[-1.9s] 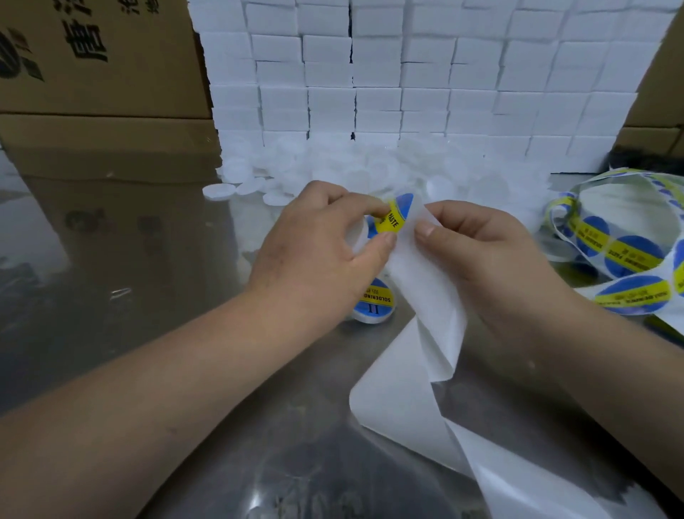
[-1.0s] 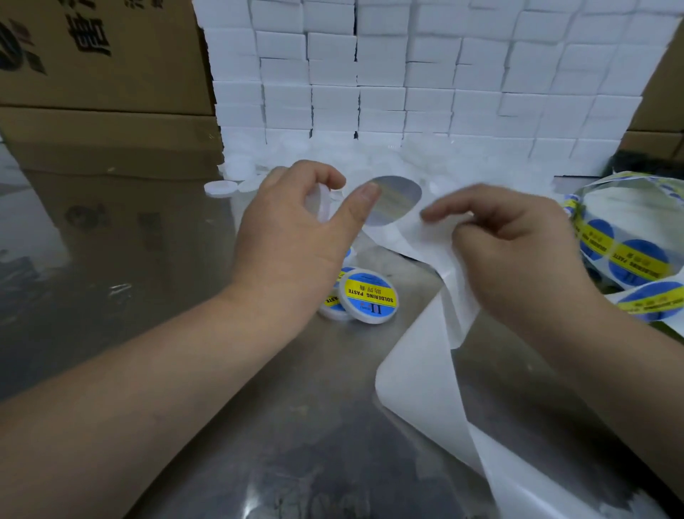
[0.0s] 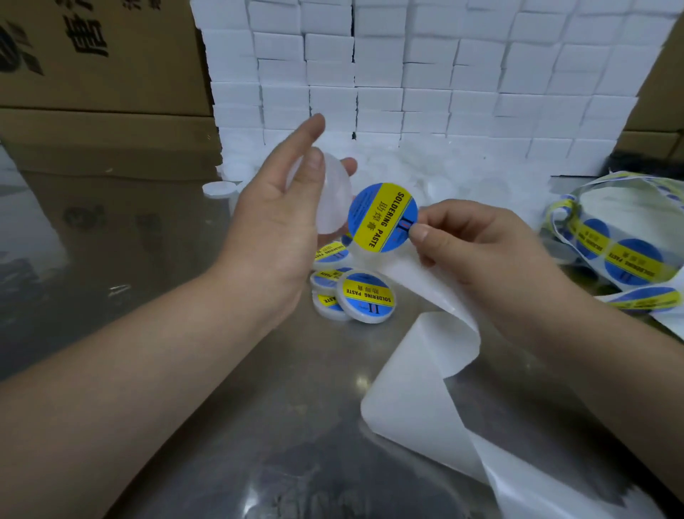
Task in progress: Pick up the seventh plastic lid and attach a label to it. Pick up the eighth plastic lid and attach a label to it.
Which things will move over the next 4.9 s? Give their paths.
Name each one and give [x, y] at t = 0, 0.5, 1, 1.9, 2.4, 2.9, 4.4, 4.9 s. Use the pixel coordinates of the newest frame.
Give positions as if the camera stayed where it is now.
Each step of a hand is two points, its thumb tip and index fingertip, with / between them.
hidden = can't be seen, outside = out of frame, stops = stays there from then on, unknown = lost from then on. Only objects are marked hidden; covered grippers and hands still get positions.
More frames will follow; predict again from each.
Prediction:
white plastic lid: [329, 194] [353, 227] [362, 233] [327, 194] [378, 250] [354, 243] [352, 271] [352, 271]
round blue and yellow label: [382, 217] [367, 234] [368, 236] [330, 194] [380, 249] [355, 242] [353, 267] [353, 267]
round blue and yellow label: hidden hidden hidden hidden hidden hidden [411, 196] [435, 204]
label strip with white backing: [444, 326] [448, 340] [451, 341] [455, 327] [448, 340] [451, 315] [422, 291] [431, 290]
left hand: [322, 143]/[336, 107] [336, 161]/[394, 183] [395, 225]/[402, 187] [349, 170]/[347, 134] [385, 197]/[405, 214] [335, 185]/[359, 214] [340, 163]/[402, 231] [347, 179]/[345, 265]
right hand: [400, 226]/[399, 243] [387, 237]/[385, 259] [390, 236]/[391, 260] [408, 227]/[414, 259] [390, 248]/[405, 274] [427, 203]/[415, 247] [417, 216]/[395, 212] [439, 235]/[419, 213]

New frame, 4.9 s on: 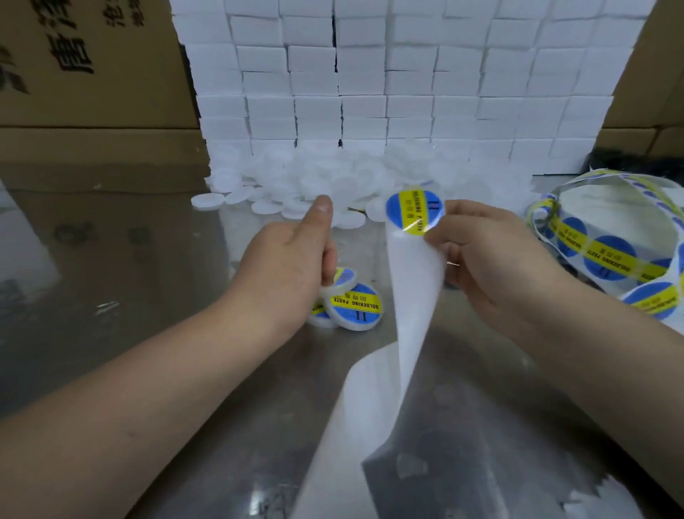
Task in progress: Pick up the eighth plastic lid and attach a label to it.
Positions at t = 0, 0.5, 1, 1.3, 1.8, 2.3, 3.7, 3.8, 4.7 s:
white plastic lid: hidden hidden [323, 183] [352, 203] [355, 252] [330, 232] [317, 215] [298, 207] [328, 219]
round blue and yellow label: [415, 211] [417, 225] [406, 215] [399, 212] [379, 240] hidden [391, 215] [423, 193] [346, 226]
label strip with white backing: [415, 294] [429, 305] [414, 300] [419, 300] [426, 316] [425, 304] [441, 311] [454, 311] [428, 321]
left hand: [327, 191]/[329, 274] [321, 223]/[319, 213] [318, 143]/[321, 152] [386, 185]/[379, 205] [405, 254]/[388, 230] [368, 221]/[360, 233] [365, 231]/[329, 200] [318, 195]/[312, 182] [320, 187]/[352, 175]
right hand: [420, 240]/[399, 220] [431, 252]/[407, 235] [409, 235]/[395, 236] [403, 219]/[390, 231] [387, 260]/[369, 258] [405, 257]/[380, 262] [408, 218]/[409, 243] [437, 193]/[432, 219] [383, 267]/[353, 245]

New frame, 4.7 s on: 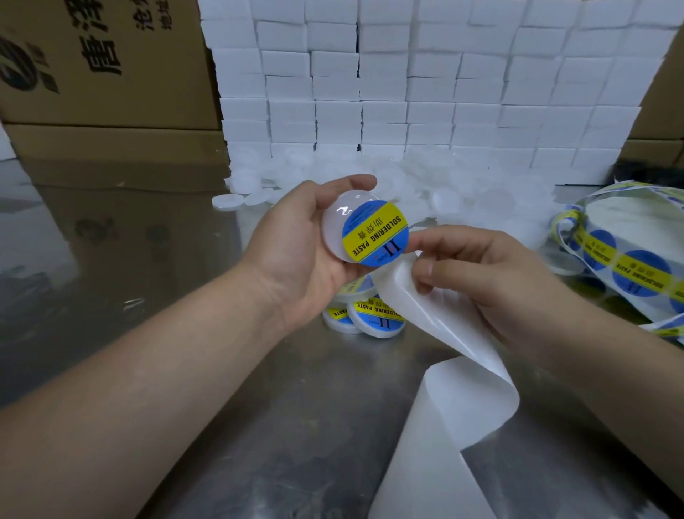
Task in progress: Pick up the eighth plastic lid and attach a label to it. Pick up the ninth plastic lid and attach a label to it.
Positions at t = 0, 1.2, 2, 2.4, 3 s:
white plastic lid: [356, 225] [368, 230] [330, 199] [399, 265] [338, 259]
round blue and yellow label: [375, 232] [372, 232] [330, 199] [399, 263] [340, 257]
label strip with white backing: [460, 332] [457, 336] [469, 325] [460, 323] [447, 320]
left hand: [349, 193]/[382, 181] [392, 217]/[395, 181] [344, 172]/[343, 146] [401, 212]/[428, 230] [322, 215]/[336, 235]
right hand: [413, 275]/[384, 252] [411, 277]/[378, 254] [427, 225]/[419, 269] [400, 248]/[405, 269] [436, 256]/[410, 223]

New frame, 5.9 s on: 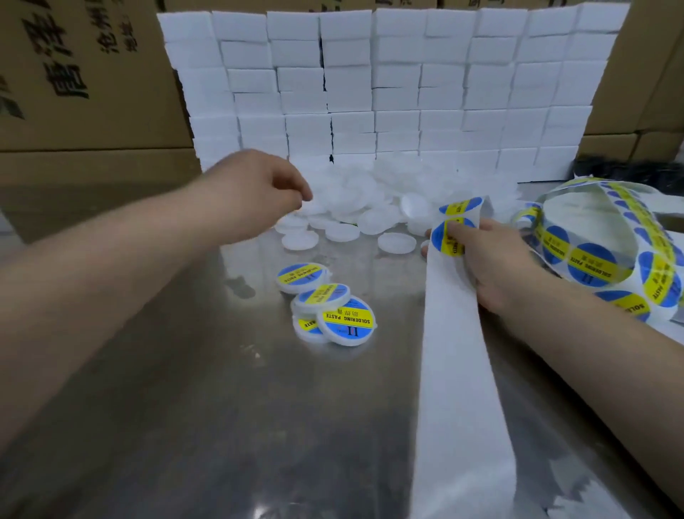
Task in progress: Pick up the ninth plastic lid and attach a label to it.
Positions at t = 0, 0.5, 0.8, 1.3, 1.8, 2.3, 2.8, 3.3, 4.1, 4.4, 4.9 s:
white plastic lid: [300, 241] [336, 226] [365, 214] [352, 260] [343, 270] [341, 265] [330, 258] [331, 253] [297, 230] [303, 232] [312, 236]
round blue and yellow label: [452, 237] [433, 237] [422, 225] [373, 230] [360, 246] [369, 252] hidden hidden [355, 223] [359, 229] [378, 240]
label strip with white backing: [454, 332] [459, 329] [466, 323] [434, 322] [415, 331] [420, 332] [404, 333] [402, 312] [394, 326] [377, 328] [384, 325]
left hand: [297, 195]/[317, 199] [308, 207]/[304, 215] [361, 190]/[370, 201] [372, 245]/[375, 224] [381, 261]/[378, 239] [390, 262]/[390, 253] [374, 248]/[375, 247] [361, 243]/[362, 225] [330, 211]/[320, 195] [334, 214]/[322, 197] [362, 237]/[329, 205]
right hand: [443, 230]/[437, 221] [426, 255]/[422, 234] [421, 223]/[419, 228] [397, 264]/[360, 238] [377, 291]/[356, 276] [376, 294]/[370, 289] [376, 294]/[373, 290] [374, 235]/[376, 260] [408, 267]/[378, 272] [378, 228]/[374, 269] [395, 214]/[386, 246]

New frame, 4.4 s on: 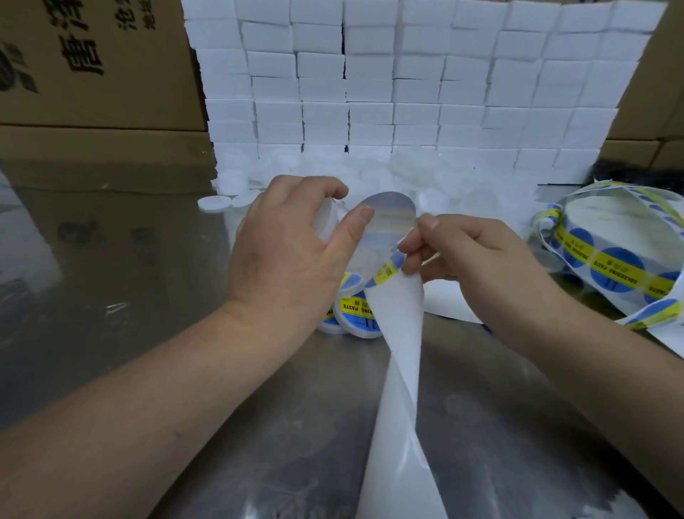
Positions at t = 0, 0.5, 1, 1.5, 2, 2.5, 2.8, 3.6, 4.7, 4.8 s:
white plastic lid: [327, 218] [335, 223] [332, 221] [341, 224] [367, 244] [368, 242] [369, 244] [371, 248] [399, 250] [397, 248]
round blue and yellow label: [385, 218] [403, 231] [406, 224] [388, 229] [373, 244] [374, 247] [372, 246] [376, 250] [400, 249] [398, 247]
round blue and yellow label: [387, 270] [393, 266] [400, 265] [441, 342] stops
label strip with white backing: [402, 321] [410, 318] [421, 321] [464, 387] stops
left hand: [362, 200]/[347, 183] [389, 226]/[354, 191] [362, 227]/[347, 190] [337, 193]/[361, 166] [369, 204]/[392, 200] [386, 212]/[397, 194] [390, 219]/[398, 195] [392, 220]/[411, 207] [384, 219]/[384, 212] [394, 235]/[402, 221]
right hand: [405, 218]/[398, 261] [423, 205]/[411, 238] [423, 227]/[422, 239] [406, 221]/[407, 240] [393, 234]/[398, 242] [390, 235]/[395, 258] [391, 235]/[398, 253] [387, 238]/[399, 260] [408, 217]/[403, 262] [413, 216]/[407, 263]

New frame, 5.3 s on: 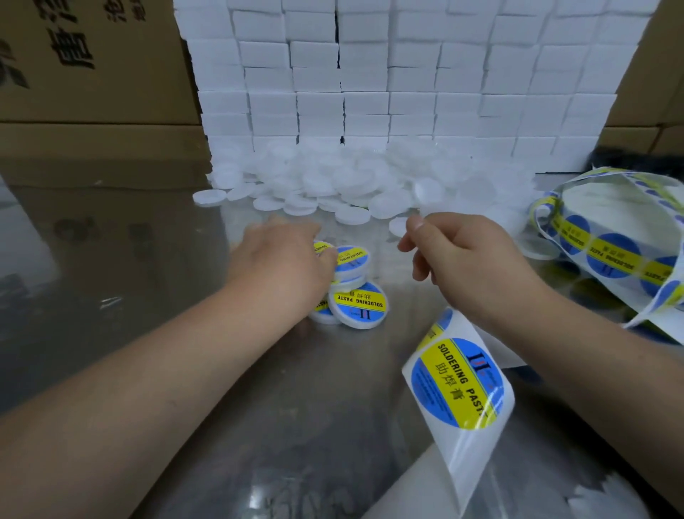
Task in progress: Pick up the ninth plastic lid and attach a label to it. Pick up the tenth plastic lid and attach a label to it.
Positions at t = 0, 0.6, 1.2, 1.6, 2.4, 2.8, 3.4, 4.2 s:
round blue and yellow label: [457, 383] [460, 370] [365, 226] [414, 205] [414, 203] [412, 204] [411, 201] [383, 227]
label strip with white backing: [462, 428] [459, 413] [367, 297] [411, 284] [429, 279] [427, 280] [423, 276] [415, 300]
left hand: [331, 237]/[324, 215] [423, 348]/[464, 297] [358, 220]/[371, 205] [299, 181]/[323, 165] [350, 195]/[351, 194] [354, 217]/[338, 191] [331, 140]/[339, 141] [408, 231]/[402, 216]
right hand: [408, 214]/[399, 254] [438, 192]/[421, 234] [373, 257]/[356, 241] [414, 231]/[402, 213] [421, 214]/[418, 203] [417, 218]/[414, 204] [413, 221]/[405, 225] [390, 227]/[368, 232]

